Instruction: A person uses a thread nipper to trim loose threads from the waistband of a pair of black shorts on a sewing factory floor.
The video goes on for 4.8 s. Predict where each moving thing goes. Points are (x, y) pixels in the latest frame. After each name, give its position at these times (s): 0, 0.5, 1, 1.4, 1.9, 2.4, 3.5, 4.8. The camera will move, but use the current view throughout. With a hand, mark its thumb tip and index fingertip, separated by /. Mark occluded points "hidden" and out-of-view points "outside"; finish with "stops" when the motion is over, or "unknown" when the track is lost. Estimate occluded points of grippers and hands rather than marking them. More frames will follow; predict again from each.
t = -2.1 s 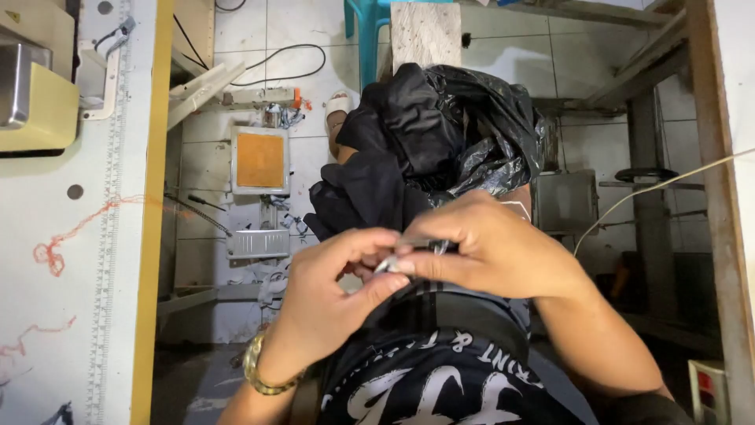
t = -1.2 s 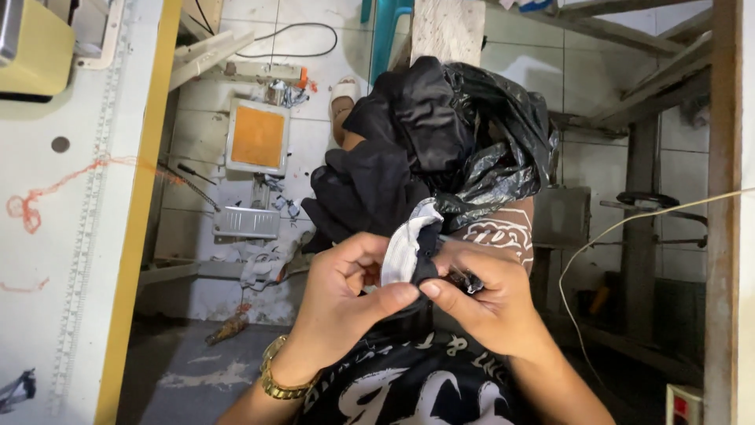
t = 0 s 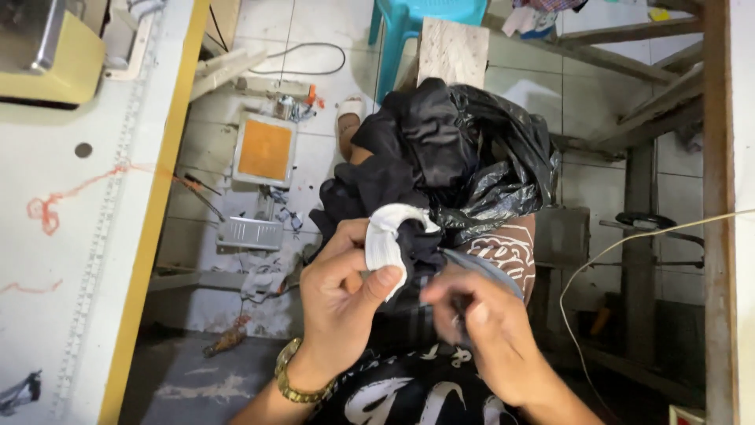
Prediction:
black shorts with white waistband: (380, 213) (381, 216) (381, 218) (384, 217) (381, 216) (349, 227) (368, 221) (390, 215)
black thread nipper: (460, 309) (443, 315) (443, 319) (435, 311) (460, 280) (440, 255) (471, 230) (489, 259)
left hand: (398, 267)/(380, 296) (416, 289)/(413, 285) (417, 290)/(414, 288) (417, 294)/(421, 293) (419, 279)/(423, 275) (398, 276)/(372, 288) (455, 223)/(453, 206) outside
right hand: (479, 307)/(425, 301) (457, 301)/(413, 320) (454, 304)/(420, 339) (439, 303)/(428, 325) (426, 286)/(434, 295) (422, 268)/(425, 283) (443, 229)/(461, 252) (447, 268)/(466, 278)

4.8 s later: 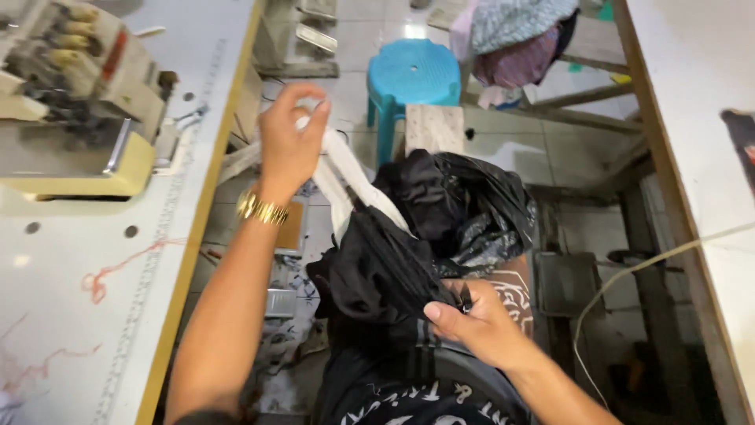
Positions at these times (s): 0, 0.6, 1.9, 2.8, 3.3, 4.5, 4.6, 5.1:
black shorts with white waistband: (375, 266) (405, 283) (376, 319) (411, 279) (413, 284) (405, 274) (405, 273) (418, 291)
black thread nipper: (465, 297) (486, 269) hidden hidden hidden hidden hidden hidden
left hand: (322, 105)/(324, 96) (357, 214)/(363, 205) (387, 239)/(395, 243) (441, 321)/(423, 335) (434, 318)/(414, 343) (421, 296)/(400, 312) (424, 287)/(403, 311) (374, 296)/(368, 309)
right hand: (429, 309)/(448, 318) (460, 281)/(468, 275) unknown

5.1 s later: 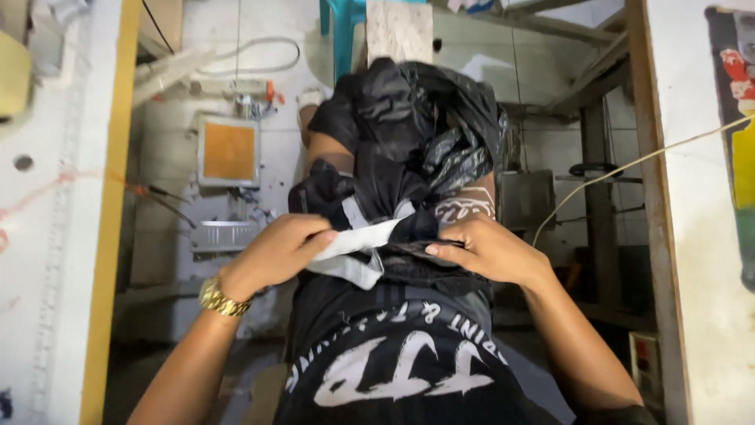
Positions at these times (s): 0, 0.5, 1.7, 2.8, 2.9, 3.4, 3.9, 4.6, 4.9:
black shorts with white waistband: (375, 222) (381, 225) (368, 235) (338, 219) (390, 252) (388, 239) (380, 226) (373, 237) (383, 248)
left hand: (327, 230)/(322, 244) (399, 224)/(391, 233) (252, 249)/(263, 243) (421, 245)/(429, 203) (373, 220)/(378, 189) (244, 152)/(234, 133) (366, 226)/(353, 213) (382, 195)/(378, 179) (382, 206)/(379, 172)
right hand: (432, 247)/(467, 258) (434, 286)/(447, 269) (488, 267)/(524, 276) (415, 286)/(448, 298) (444, 273)/(472, 286) (503, 214)/(528, 225) (458, 225)/(454, 220) (383, 239)/(397, 251) (416, 256)/(445, 282)

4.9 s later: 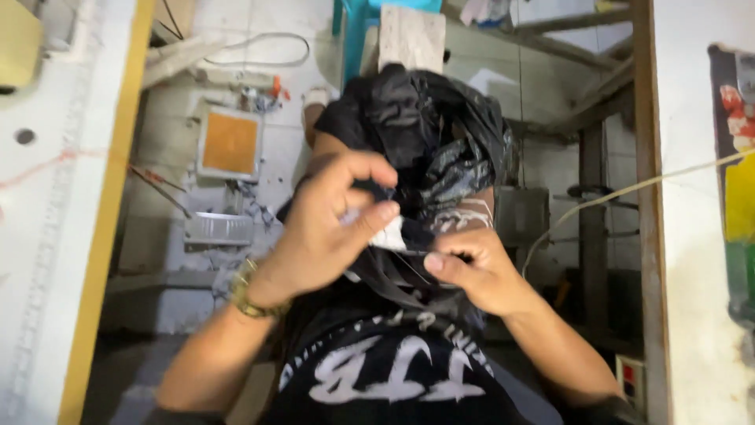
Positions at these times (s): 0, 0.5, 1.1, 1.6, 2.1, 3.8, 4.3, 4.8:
black shorts with white waistband: (389, 254) (385, 252) (387, 231) (369, 240) (378, 221) (407, 218) (367, 211) (320, 202)
left hand: (392, 212)/(390, 179) (351, 240)/(349, 245) (370, 225)/(370, 198) (381, 293)/(370, 287) (343, 164)/(349, 162) (415, 194)/(415, 112) (349, 164)/(350, 140) (332, 176)/(332, 116)
right hand: (421, 264)/(448, 291) (441, 288)/(460, 300) (433, 279)/(440, 272) (473, 279)/(446, 279) (464, 203)/(460, 203) unknown

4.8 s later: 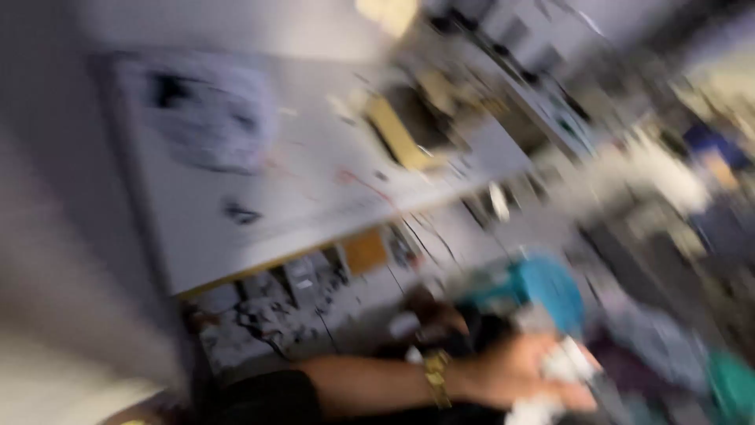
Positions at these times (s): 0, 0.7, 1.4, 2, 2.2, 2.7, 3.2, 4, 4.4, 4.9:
black shorts with white waistband: (537, 396) outside outside outside outside outside outside outside outside outside
left hand: (580, 399)/(596, 377) outside outside outside outside outside outside outside outside outside

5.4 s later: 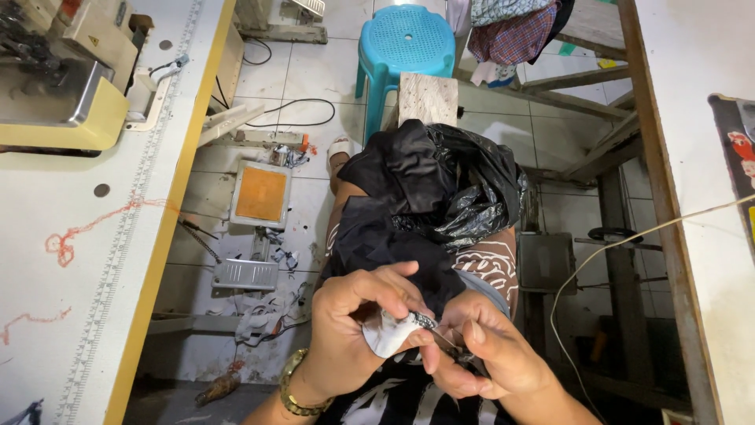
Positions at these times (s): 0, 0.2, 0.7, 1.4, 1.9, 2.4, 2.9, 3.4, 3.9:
black shorts with white waistband: (387, 257) (385, 254) (382, 249) (375, 246) (382, 247) (388, 249) (388, 253) (390, 253) (396, 255)
black thread nipper: (458, 349) (444, 337) (421, 321) (444, 323) (448, 334) (453, 338) (446, 338) (452, 341) (458, 345)
left hand: (432, 340)/(401, 316) (427, 336)/(407, 307) (408, 324)/(380, 281) (412, 300)/(406, 289) (416, 309)/(398, 280) (421, 320)/(401, 288) (426, 324)/(411, 295) (419, 323)/(404, 275) (425, 323)/(421, 294)
right hand: (473, 328)/(433, 366) (441, 328)/(439, 355) (427, 329)/(415, 369) (448, 300)/(415, 338) (453, 315)/(421, 351) (459, 318)/(425, 354) (447, 319)/(448, 358) (452, 321)/(429, 363) (450, 320)/(435, 364)

